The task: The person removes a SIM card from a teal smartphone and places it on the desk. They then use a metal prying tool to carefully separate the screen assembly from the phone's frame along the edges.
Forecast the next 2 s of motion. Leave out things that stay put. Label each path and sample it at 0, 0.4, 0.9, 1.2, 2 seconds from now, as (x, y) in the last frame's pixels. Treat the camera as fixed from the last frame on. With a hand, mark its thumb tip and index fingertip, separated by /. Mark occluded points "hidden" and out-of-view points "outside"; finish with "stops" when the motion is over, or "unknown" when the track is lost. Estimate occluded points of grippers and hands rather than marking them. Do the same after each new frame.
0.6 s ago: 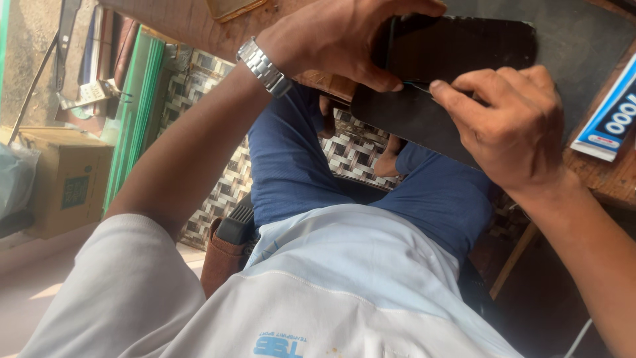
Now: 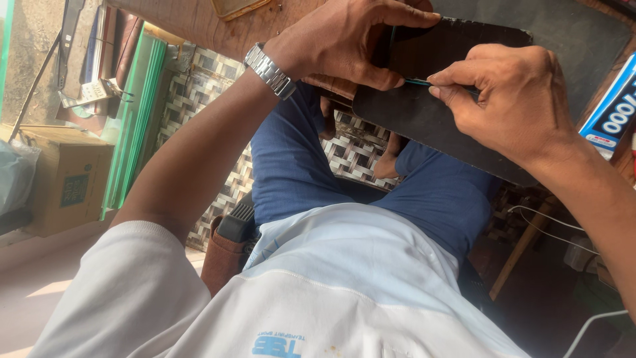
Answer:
metal prying tool: (423, 83) (443, 87) (451, 89) (454, 91) (469, 98)
right hand: (437, 83)/(440, 82) (462, 86)/(462, 94) (462, 93)/(464, 93) (481, 91)/(473, 94) (490, 101)/(485, 103)

